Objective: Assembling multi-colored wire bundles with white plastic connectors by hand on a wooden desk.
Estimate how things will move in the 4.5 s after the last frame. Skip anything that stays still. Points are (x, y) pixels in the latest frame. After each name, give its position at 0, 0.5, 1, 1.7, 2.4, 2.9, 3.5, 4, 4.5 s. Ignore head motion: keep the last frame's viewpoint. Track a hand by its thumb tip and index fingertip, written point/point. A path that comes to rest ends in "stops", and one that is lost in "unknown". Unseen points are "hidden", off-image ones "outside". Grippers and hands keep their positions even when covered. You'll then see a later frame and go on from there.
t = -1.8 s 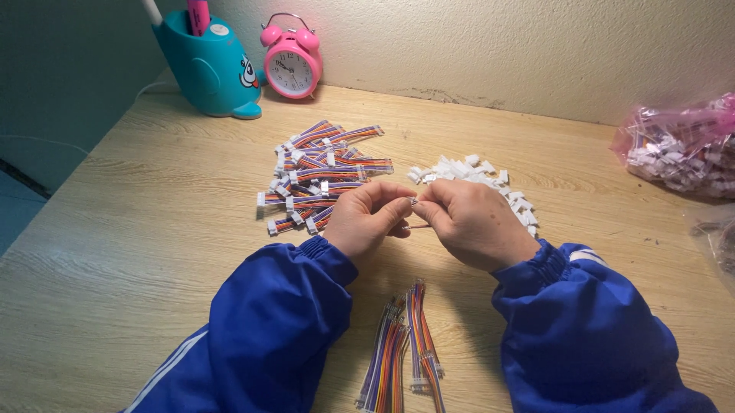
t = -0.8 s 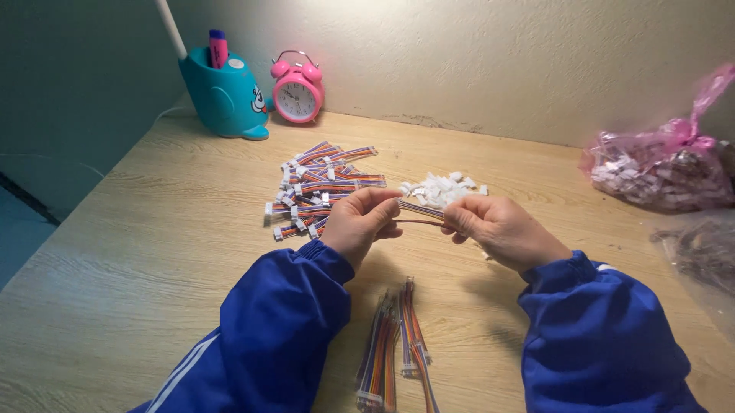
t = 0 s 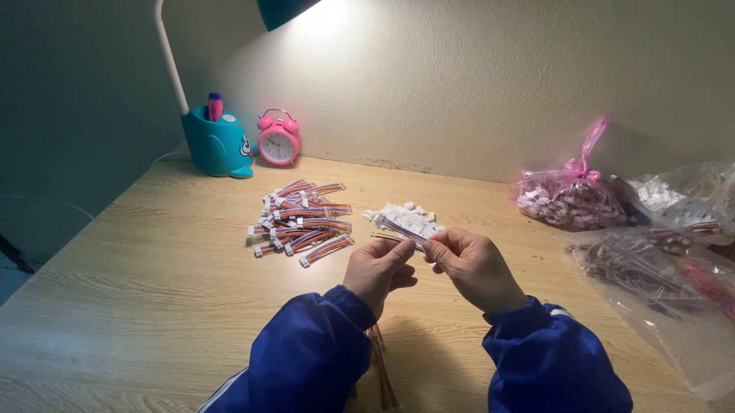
left hand: (414, 242)/(410, 250) (410, 248)/(407, 253) (411, 250)/(408, 257) (396, 245)/(399, 250) (383, 236)/(386, 241) (383, 238)/(388, 243) (384, 238)/(388, 245) (380, 235)/(383, 244) (380, 235)/(379, 241)
right hand: (421, 241)/(422, 250) (422, 249)/(422, 258) (408, 262)/(414, 263) (419, 256)/(423, 274) (420, 256)/(426, 275) (417, 256)/(424, 278) (414, 262)/(422, 283) (423, 260)/(432, 278) (421, 258)/(430, 276)

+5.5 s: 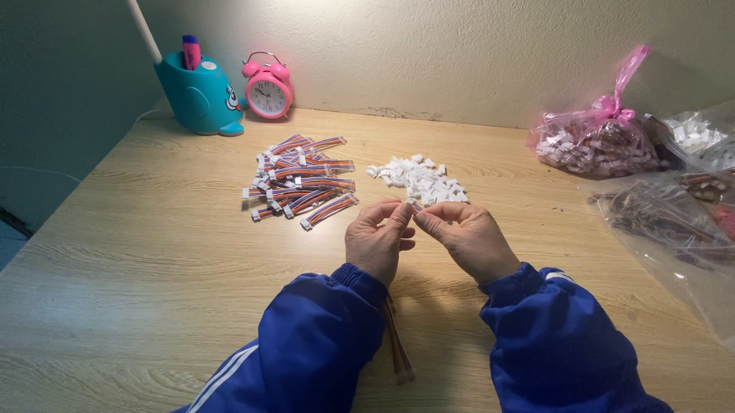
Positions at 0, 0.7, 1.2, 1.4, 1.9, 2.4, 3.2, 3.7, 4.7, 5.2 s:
multi-colored wire bundle with white connector: (417, 209) (401, 200) (381, 194) (374, 189) (363, 178) (365, 178) stops
left hand: (408, 201)/(410, 209) (393, 190)/(394, 194) (371, 187)/(371, 185) (364, 181)/(363, 182) (352, 172)/(353, 173) (354, 173)/(356, 174) (355, 173)/(358, 177) stops
right hand: (415, 216)/(414, 220) (398, 205)/(403, 211) (381, 201)/(384, 206) (372, 198)/(378, 204) (365, 186)/(370, 190) (370, 184)/(372, 189) (373, 188)/(376, 193) stops

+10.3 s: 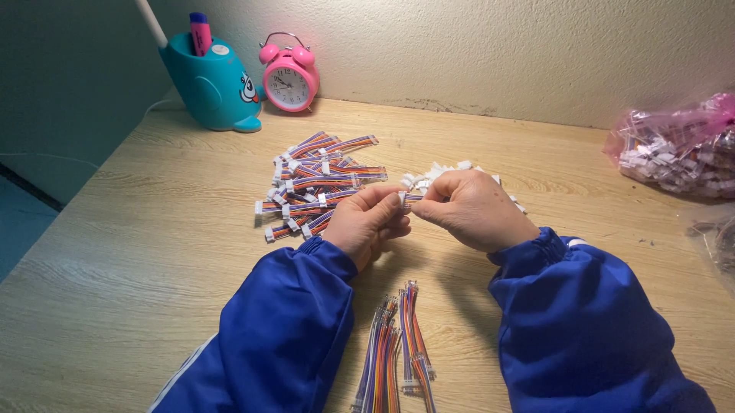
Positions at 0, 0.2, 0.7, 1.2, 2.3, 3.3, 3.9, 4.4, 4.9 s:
right hand: (422, 214)/(426, 220) (423, 211)/(428, 217) (424, 211)/(428, 219) (425, 212)/(429, 220) (407, 203)/(415, 213) (410, 209)/(427, 184) (419, 216)/(424, 218) (402, 211)/(414, 218) (411, 215)/(415, 220)

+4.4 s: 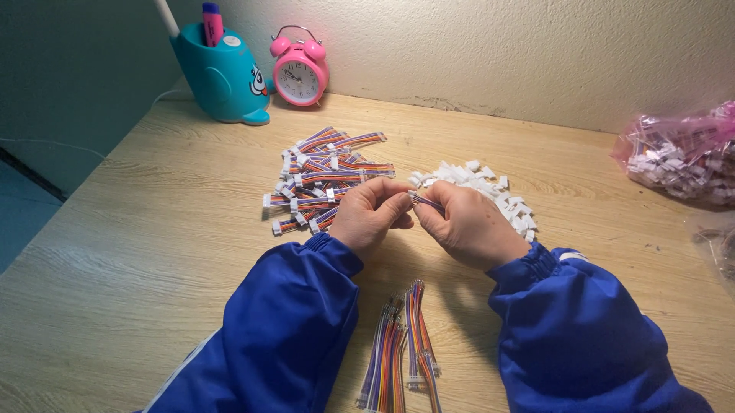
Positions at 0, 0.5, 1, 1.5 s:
right hand: (410, 208)/(421, 216) (419, 212)/(422, 218) (437, 213)/(440, 213) (449, 226)/(446, 222)

